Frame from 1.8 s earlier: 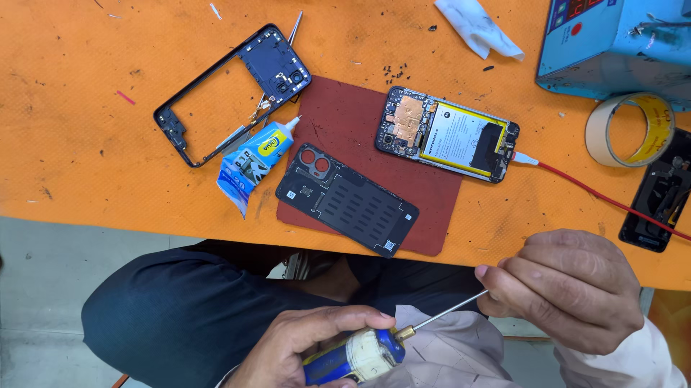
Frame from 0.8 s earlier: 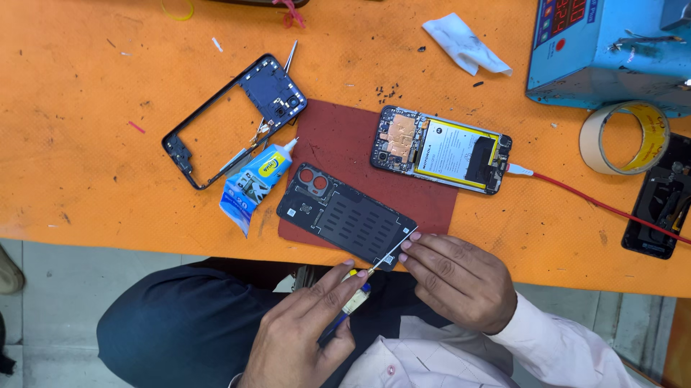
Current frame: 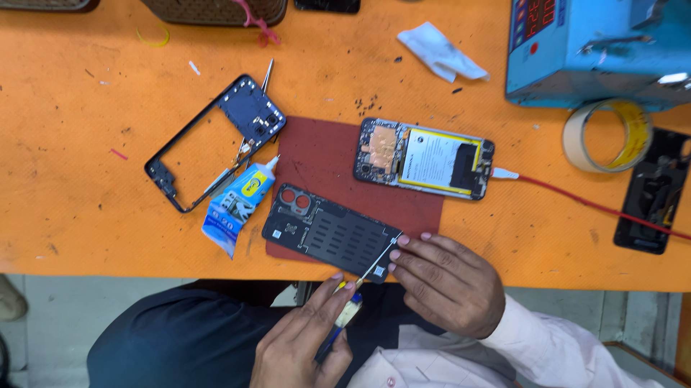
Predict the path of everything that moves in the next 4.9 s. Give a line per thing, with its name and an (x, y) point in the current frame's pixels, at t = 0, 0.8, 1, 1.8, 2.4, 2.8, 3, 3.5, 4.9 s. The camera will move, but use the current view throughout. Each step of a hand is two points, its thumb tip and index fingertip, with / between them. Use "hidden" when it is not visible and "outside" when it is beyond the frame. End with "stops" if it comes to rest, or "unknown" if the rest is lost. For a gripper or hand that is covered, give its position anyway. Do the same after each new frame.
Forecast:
blue and yellow rotary glue remover tool with metal rod: (348, 313) (349, 306) (349, 305) (360, 323) (355, 327) (355, 320) stops
left hand: (337, 335)/(345, 286) (340, 301)/(346, 282) (338, 298)/(346, 274) (353, 339)/(358, 303) (352, 346)/(352, 299) (351, 346)/(354, 295) (353, 346)/(356, 294) (352, 344)/(354, 294) (353, 347)/(359, 299)
right hand: (406, 283)/(396, 262) (410, 286)/(396, 273) (407, 293)/(394, 280) (410, 313)/(401, 298) (411, 283)/(399, 268) (404, 280)/(394, 264) stops

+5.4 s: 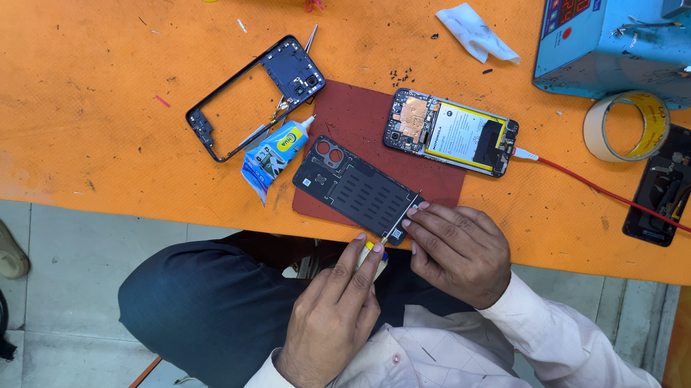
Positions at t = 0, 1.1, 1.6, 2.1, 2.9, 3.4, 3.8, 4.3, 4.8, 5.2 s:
blue and yellow rotary glue remover tool with metal rod: (378, 266) (368, 272) (369, 272) (374, 266) (362, 265) stops
left hand: (367, 291)/(376, 246) (362, 296)/(368, 248) (362, 297)/(367, 248) (367, 293)/(372, 246) (359, 288)/(355, 240) (358, 293)/(363, 246) (361, 291)/(363, 245) (362, 290)/(366, 242) (364, 286)/(367, 239) (360, 290)/(364, 244)

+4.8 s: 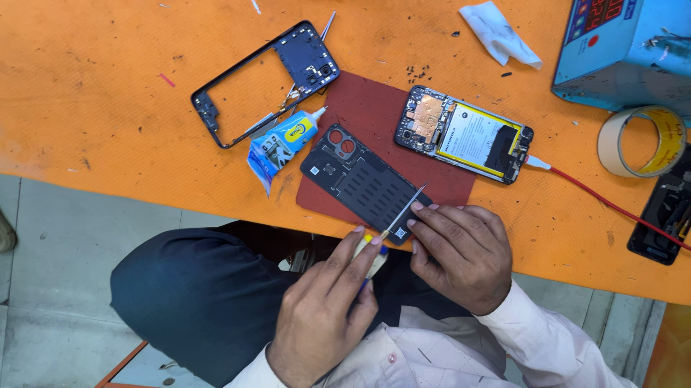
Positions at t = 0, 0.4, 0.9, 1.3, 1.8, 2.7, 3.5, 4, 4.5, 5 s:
blue and yellow rotary glue remover tool with metal rod: (375, 263) (371, 266) (373, 268) (374, 266) (373, 264) (344, 266) (371, 292) (382, 319) (354, 271) (366, 268)
left hand: (368, 287)/(376, 240) (362, 290)/(371, 244) (363, 291)/(370, 246) (366, 290)/(372, 244) (367, 290)/(372, 241) (342, 286)/(335, 236) (375, 321)/(374, 261) (379, 360)/(397, 293) (355, 304)/(356, 248) (358, 291)/(366, 242)
right hand: (418, 235)/(414, 221) (417, 236)/(412, 213) (416, 237)/(410, 214) (417, 235)/(410, 214) (414, 237)/(410, 217) (427, 234)/(423, 217) (452, 228)/(451, 209) (483, 260)/(494, 257) (503, 202)/(514, 188) (412, 239)/(413, 219)

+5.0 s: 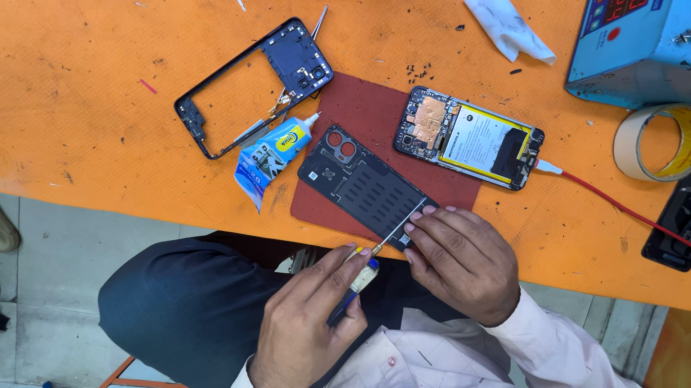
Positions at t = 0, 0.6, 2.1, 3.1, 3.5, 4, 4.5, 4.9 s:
blue and yellow rotary glue remover tool with metal rod: (363, 278) (363, 276) (354, 275) (364, 270) (368, 267) (342, 265) (359, 272) (363, 275)
left hand: (355, 301)/(362, 252) (355, 299)/(359, 251) (348, 303)/(354, 246) (357, 291)/(361, 247) (361, 291)/(364, 244) (348, 283)/(333, 244) (355, 298)/(356, 251) (356, 299)/(359, 254)
right hand: (410, 246)/(411, 226) (404, 249)/(405, 225) (405, 248)/(405, 225) (401, 248)/(403, 226) (402, 244)/(402, 224) (403, 244)/(405, 225) (398, 247)/(403, 216) (394, 249)/(402, 215)

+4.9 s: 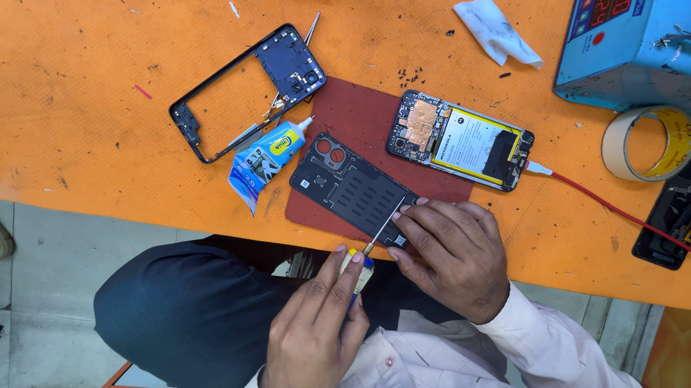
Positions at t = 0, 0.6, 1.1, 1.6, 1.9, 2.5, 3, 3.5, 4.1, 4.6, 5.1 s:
blue and yellow rotary glue remover tool with metal rod: (362, 277) (347, 275) (330, 271) (328, 271) (330, 271) (332, 270) (357, 289) (377, 319) (388, 358) (347, 320) (363, 323)
left hand: (355, 301)/(358, 256) (350, 297)/(341, 250) (339, 298)/(318, 245) (338, 295)/(314, 245) (340, 295)/(318, 244) (347, 297)/(321, 243) (365, 317)/(356, 261) (377, 354)/(388, 291) outside/(406, 332) (342, 351)/(357, 296) (364, 359)/(374, 301)
right hand: (393, 250)/(401, 216) (403, 239)/(409, 214) (396, 186)/(404, 176) (413, 187)/(419, 179) (405, 193)/(408, 182) (405, 189)/(412, 182) (517, 211)/(528, 206) (458, 267)/(460, 248) (509, 300)/(514, 301) (558, 245)/(566, 228) (457, 267)/(445, 255)

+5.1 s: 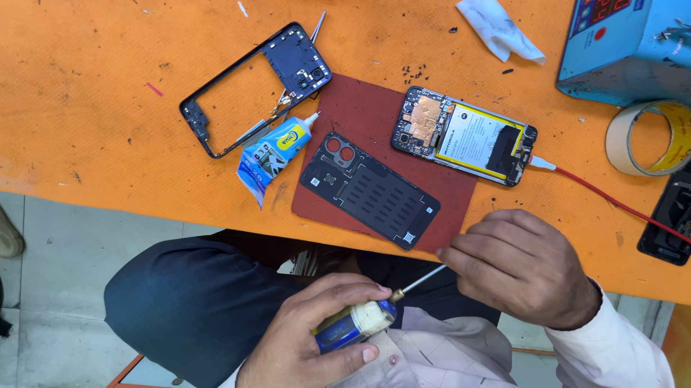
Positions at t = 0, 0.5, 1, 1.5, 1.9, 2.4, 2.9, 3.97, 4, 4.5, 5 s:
blue and yellow rotary glue remover tool with metal rod: (368, 318) (377, 322) (354, 277) (360, 272) (361, 271) (361, 271) (358, 273) (347, 271) stops
left hand: (369, 354)/(379, 296) (378, 364)/(386, 299) (354, 307)/(360, 251) (353, 299)/(360, 249) (355, 297)/(359, 246) (355, 296)/(360, 244) (353, 300)/(356, 246) (339, 297)/(344, 241) (340, 297)/(346, 241) stops
right hand: (461, 262)/(449, 250) (491, 238)/(488, 238) (493, 194)/(497, 162) (406, 274)/(413, 222) (398, 268)/(407, 221) (413, 261)/(400, 224) (410, 263)/(402, 228) (393, 266)/(394, 215) stops

